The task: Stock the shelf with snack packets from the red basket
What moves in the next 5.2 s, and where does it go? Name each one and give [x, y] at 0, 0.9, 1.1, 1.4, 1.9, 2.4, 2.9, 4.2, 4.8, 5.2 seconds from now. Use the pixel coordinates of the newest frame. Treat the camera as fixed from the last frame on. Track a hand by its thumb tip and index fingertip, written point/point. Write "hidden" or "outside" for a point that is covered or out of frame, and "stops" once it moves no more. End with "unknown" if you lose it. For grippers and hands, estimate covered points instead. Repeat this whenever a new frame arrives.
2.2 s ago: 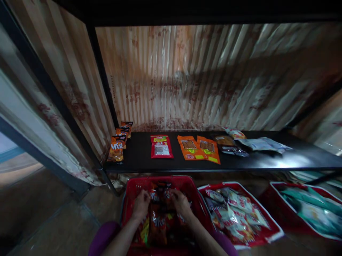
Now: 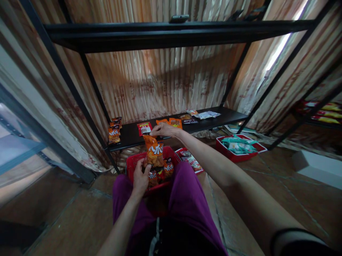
orange snack packet with white lettering: [155, 152] [149, 150] [150, 149] [151, 147] [140, 136] [138, 134] [137, 135] [140, 140] [142, 143] [145, 142]
left hand: [150, 165]/[146, 160] [145, 161]/[146, 155] [147, 161]/[147, 155] [148, 159]/[147, 150] [144, 150]/[142, 144] [145, 147]/[141, 139] [137, 138]/[138, 137] [132, 137]/[131, 136] [133, 140]/[131, 139] [132, 135]/[131, 135]
right hand: [150, 136]/[150, 136] [139, 134]/[141, 134] [141, 132]/[144, 133] [144, 131]/[145, 131] [151, 123]/[148, 128] [148, 140]/[152, 140] [145, 143]/[148, 143] [151, 146]/[153, 147] [153, 145]/[153, 147] [157, 147]/[160, 149]

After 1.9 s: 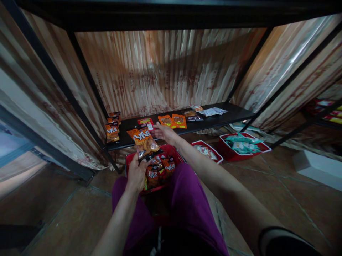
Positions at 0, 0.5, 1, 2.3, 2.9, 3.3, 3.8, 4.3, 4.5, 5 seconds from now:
orange snack packet with white lettering: [143, 141] [141, 137] [140, 140] [143, 145] [145, 148] [149, 147] [148, 151] [147, 153] stops
left hand: [148, 159]/[145, 150] [149, 154]/[144, 143] [139, 143]/[140, 142] [133, 141]/[131, 139] [134, 144]/[132, 142] [134, 139]/[133, 139] [135, 135]/[133, 135] [135, 140]/[133, 140] [136, 139]/[135, 140] [137, 138]/[135, 141]
right hand: [156, 123]/[151, 129] [153, 147]/[157, 144] [149, 151]/[152, 149] [157, 155]/[159, 155] [159, 153]/[158, 153] [163, 154]/[166, 156] [163, 156]/[165, 157] [164, 155]/[165, 157] [165, 156]/[167, 158] [165, 155]/[165, 154]

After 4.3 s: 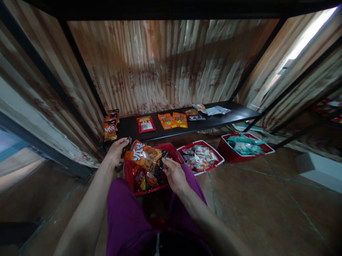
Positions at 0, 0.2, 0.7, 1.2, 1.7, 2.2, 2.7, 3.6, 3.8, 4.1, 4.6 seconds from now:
right hand: [163, 159]/[164, 160] [164, 160]/[167, 161] [163, 158]/[164, 157] [161, 159]/[161, 159] [158, 167]/[149, 164] [161, 161]/[161, 161] [156, 164]/[157, 163] [159, 163]/[161, 163] [160, 164]/[161, 162] [159, 166]/[160, 166] [159, 168]/[159, 166]

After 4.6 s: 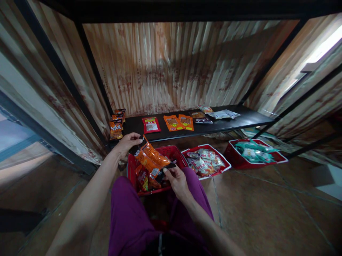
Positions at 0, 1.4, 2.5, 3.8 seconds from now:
orange snack packet with white lettering: [152, 158] [154, 160] [159, 158] [153, 173]
left hand: [143, 141]/[141, 138] [150, 138]/[145, 136] [152, 149]/[154, 147] [149, 157]/[149, 157]
right hand: [164, 170]/[164, 168] [174, 172]/[176, 172] [177, 162]/[178, 162] [167, 176]/[159, 166]

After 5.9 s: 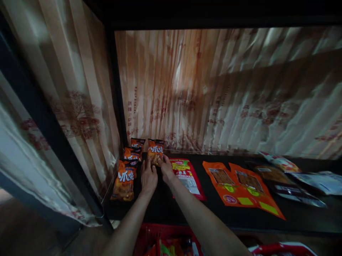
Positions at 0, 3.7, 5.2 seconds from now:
orange snack packet with white lettering: [156, 152] [152, 160] [152, 160]
left hand: [153, 166]/[150, 159] outside outside
right hand: [159, 158]/[159, 152] outside unknown

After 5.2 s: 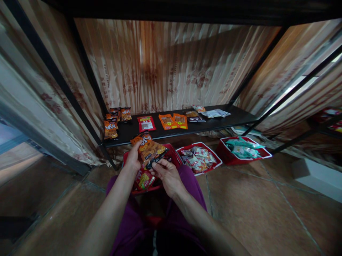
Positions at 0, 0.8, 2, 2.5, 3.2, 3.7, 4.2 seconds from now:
orange snack packet with white lettering: [149, 149] [150, 149] [153, 149] [154, 150] [153, 148] [153, 150] [159, 154]
left hand: [143, 141]/[147, 142] [144, 141]/[146, 141] [143, 137]/[140, 139] [146, 138]/[142, 142] [142, 136]/[137, 136] [139, 139]/[135, 140] [142, 141]/[140, 140]
right hand: [153, 164]/[153, 164] [155, 164]/[156, 166] [161, 161]/[164, 160] [166, 160]/[166, 158] [166, 162]/[165, 159] [166, 163]/[165, 161] [168, 166]/[170, 164]

